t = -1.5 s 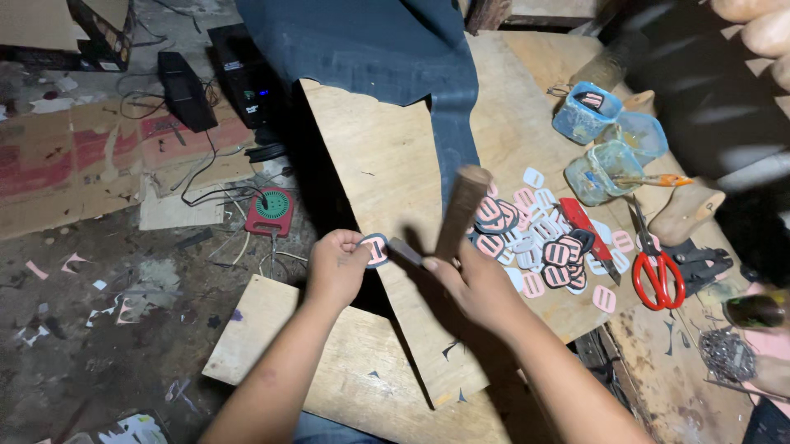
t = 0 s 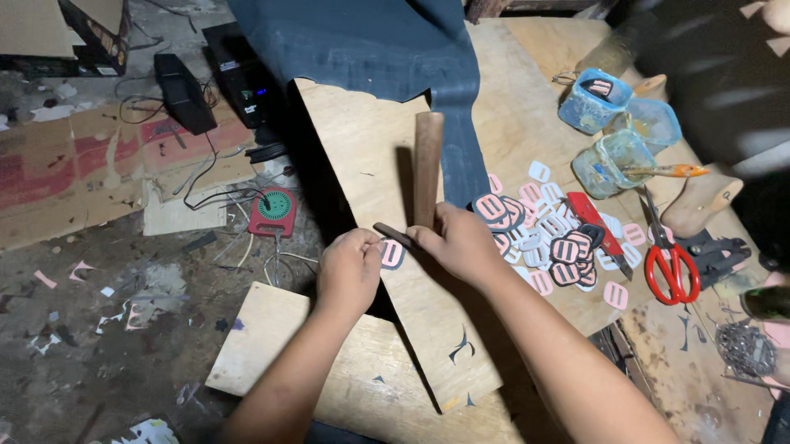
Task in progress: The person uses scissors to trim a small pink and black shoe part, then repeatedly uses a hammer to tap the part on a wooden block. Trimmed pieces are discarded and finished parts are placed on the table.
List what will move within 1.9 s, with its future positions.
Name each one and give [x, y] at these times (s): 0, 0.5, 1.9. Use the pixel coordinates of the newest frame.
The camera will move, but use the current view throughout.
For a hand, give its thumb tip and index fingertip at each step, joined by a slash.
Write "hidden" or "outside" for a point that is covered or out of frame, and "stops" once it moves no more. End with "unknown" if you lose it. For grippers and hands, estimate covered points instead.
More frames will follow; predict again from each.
hammer with wooden handle: [426, 179] [444, 184] [451, 178]
left hand: [375, 243]/[374, 244] [439, 243]/[433, 207] [456, 238]/[446, 198]
right hand: [408, 232]/[430, 226] [427, 224]/[442, 227] [465, 236]/[478, 205]

